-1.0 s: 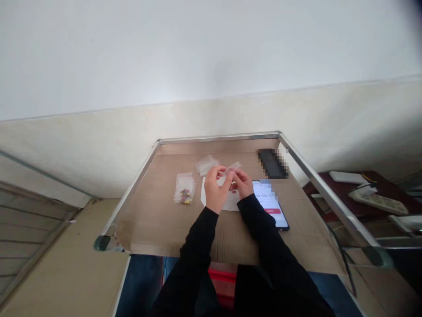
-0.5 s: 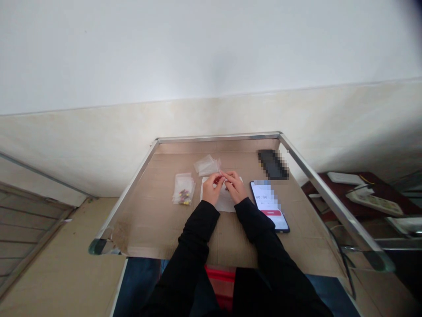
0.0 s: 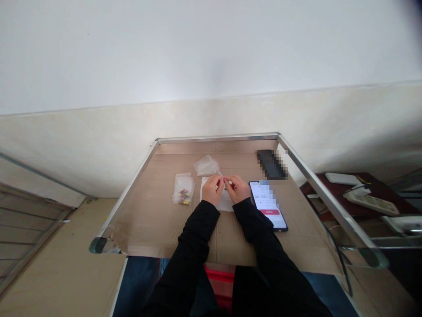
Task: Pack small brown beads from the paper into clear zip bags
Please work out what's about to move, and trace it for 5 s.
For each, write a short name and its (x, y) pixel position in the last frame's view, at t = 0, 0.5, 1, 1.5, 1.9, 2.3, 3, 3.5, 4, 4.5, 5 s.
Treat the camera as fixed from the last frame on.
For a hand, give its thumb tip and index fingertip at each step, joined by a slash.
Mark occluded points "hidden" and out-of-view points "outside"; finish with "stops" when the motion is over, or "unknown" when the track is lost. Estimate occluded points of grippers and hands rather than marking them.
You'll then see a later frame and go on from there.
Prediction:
clear zip bag: (222, 178) (224, 175) (226, 173) (226, 170) (226, 170) (230, 172) (239, 167) (228, 175) stops
left hand: (223, 181)/(225, 181) (224, 181)/(224, 182) (218, 175)/(216, 170) (216, 175)/(212, 174) (215, 175)/(212, 174) (219, 177)/(216, 175) (212, 174)/(219, 174) (216, 176)/(215, 177) (216, 176)/(214, 174) (220, 179)/(218, 173) (218, 178)/(215, 170)
right hand: (226, 181)/(222, 179) (235, 176)/(233, 175) (235, 175)/(234, 175) (237, 173)/(240, 172) (232, 175)/(233, 176) (233, 173)/(230, 174) (246, 169)/(238, 173) (233, 172)/(232, 182) (233, 173)/(234, 182) (236, 171)/(234, 182) (238, 171)/(236, 181)

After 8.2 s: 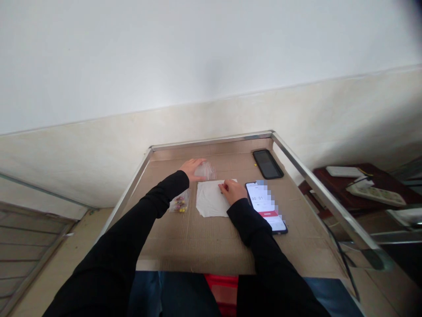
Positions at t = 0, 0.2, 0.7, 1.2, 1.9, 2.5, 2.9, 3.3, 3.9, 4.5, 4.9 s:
clear zip bag: (205, 171) (206, 172) (207, 173) (207, 168) (208, 167) (214, 174) (210, 173) (205, 173) stops
clear zip bag: (177, 197) (177, 197) (177, 197) (177, 197) (177, 197) (177, 197) (177, 197) (177, 197) (178, 196) (206, 190) (208, 187)
left hand: (205, 180)/(207, 161) (209, 185)/(211, 164) (211, 186)/(213, 165) (212, 177)/(210, 157) (213, 175)/(210, 158) (220, 183)/(220, 166) (221, 183)/(221, 167) (203, 181)/(200, 160) (184, 201)/(184, 201) (197, 179)/(200, 182) (210, 184)/(200, 180)
right hand: (221, 185)/(226, 190) (222, 185)/(226, 190) (221, 185)/(226, 190) (222, 185)/(226, 190) (222, 185)/(226, 190) (222, 184)/(225, 189) (221, 186)/(222, 187) (220, 186)/(223, 189) (219, 187)/(223, 190) (222, 182)/(219, 181) (223, 181)/(223, 182)

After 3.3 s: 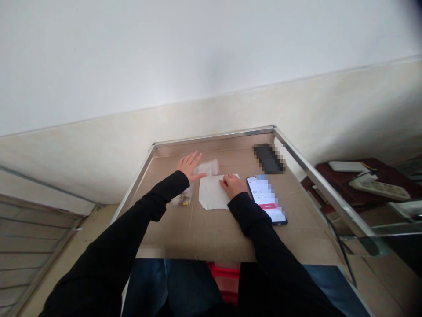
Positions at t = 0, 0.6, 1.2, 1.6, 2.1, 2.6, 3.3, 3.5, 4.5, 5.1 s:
clear zip bag: (183, 194) (182, 187) (211, 180) (214, 178) (214, 183) (212, 183) (213, 185) (216, 184) (217, 175) (226, 168)
left hand: (205, 175)/(202, 156) (187, 194)/(187, 195) (199, 173)/(202, 176) (212, 177)/(202, 174) (218, 179)/(216, 178) (216, 180)/(217, 179) (220, 185)/(219, 188) (214, 186)/(215, 189) (208, 176)/(202, 173) (196, 174)/(212, 173)
right hand: (222, 180)/(225, 183) (220, 181)/(224, 184) (223, 175)/(220, 175) (224, 175)/(224, 176) (220, 179)/(218, 177) (219, 182)/(215, 175) (219, 183)/(218, 186) (223, 179)/(223, 184) (224, 175)/(224, 177) (237, 168)/(226, 169)

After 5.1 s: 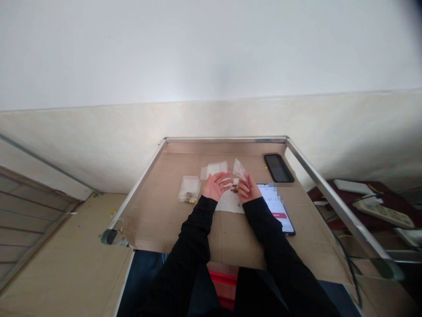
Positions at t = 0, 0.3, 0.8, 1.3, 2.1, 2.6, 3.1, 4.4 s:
clear zip bag: (240, 171) (252, 166) (250, 167) (256, 168) (233, 178) (233, 179) (212, 168) (219, 170)
left hand: (209, 173)/(225, 174) (214, 174)/(226, 176) (247, 216)/(244, 208) (243, 209)/(245, 204) (220, 176)/(221, 177) (228, 181)/(225, 180) (208, 170)/(205, 167) (216, 182)/(220, 163)
right hand: (250, 173)/(238, 172) (257, 173)/(247, 180) (255, 173)/(253, 178) (261, 173)/(260, 182) (242, 175)/(245, 186) (246, 172)/(247, 184) (237, 180)/(240, 188) (237, 181)/(240, 188)

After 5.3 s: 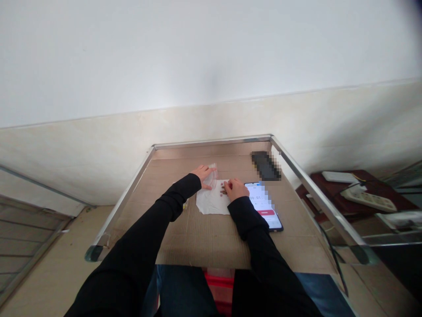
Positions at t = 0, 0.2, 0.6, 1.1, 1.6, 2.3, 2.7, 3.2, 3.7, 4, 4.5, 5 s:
clear zip bag: (178, 195) (178, 195) (178, 195) (178, 195) (178, 195) (179, 195) (189, 187) (184, 194) (184, 190) (211, 181) (208, 181) (207, 181)
left hand: (211, 189)/(215, 169) (211, 187)/(212, 166) (218, 177)/(215, 158) (226, 177)/(222, 164) (194, 184)/(191, 170) (175, 192)/(178, 191) (186, 179)/(188, 179) (181, 207)/(182, 209) (179, 185)/(176, 185) (199, 173)/(198, 176) (206, 177)/(200, 171) (206, 176)/(200, 172)
right hand: (226, 182)/(230, 188) (226, 182)/(230, 188) (226, 182)/(230, 188) (226, 182)/(229, 188) (225, 183)/(229, 188) (225, 179)/(228, 183) (220, 182)/(221, 184) (220, 182)/(222, 186) (219, 182)/(220, 185) (227, 183)/(227, 182) (243, 189)/(243, 190) (239, 187)/(240, 188)

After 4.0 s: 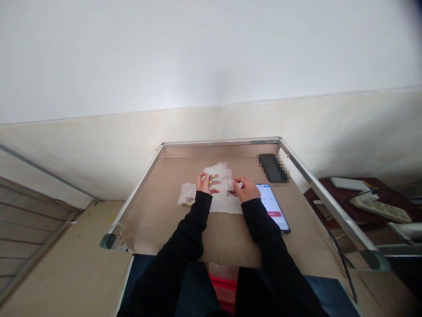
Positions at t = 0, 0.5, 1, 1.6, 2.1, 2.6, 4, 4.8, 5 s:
clear zip bag: (220, 179) (215, 179) (215, 179) (215, 180) (215, 181) (219, 178) (224, 186) stops
smartphone with lit screen: (272, 208) (272, 208) (272, 208) (272, 208) (273, 203) (287, 207) stops
left hand: (208, 171)/(206, 173) (214, 175)/(207, 169) (214, 175)/(208, 170) (216, 176)/(208, 170) (215, 176)/(207, 170) (220, 179)/(210, 168) (225, 184)/(226, 186) (220, 179)/(222, 181) (215, 176)/(220, 179)
right hand: (235, 182)/(235, 181) (250, 189)/(250, 190) (246, 186)/(247, 188) (238, 190)/(245, 182) (267, 207)/(289, 187) (250, 190)/(257, 179) (228, 185)/(228, 186) (228, 183)/(228, 183) (230, 182)/(229, 183)

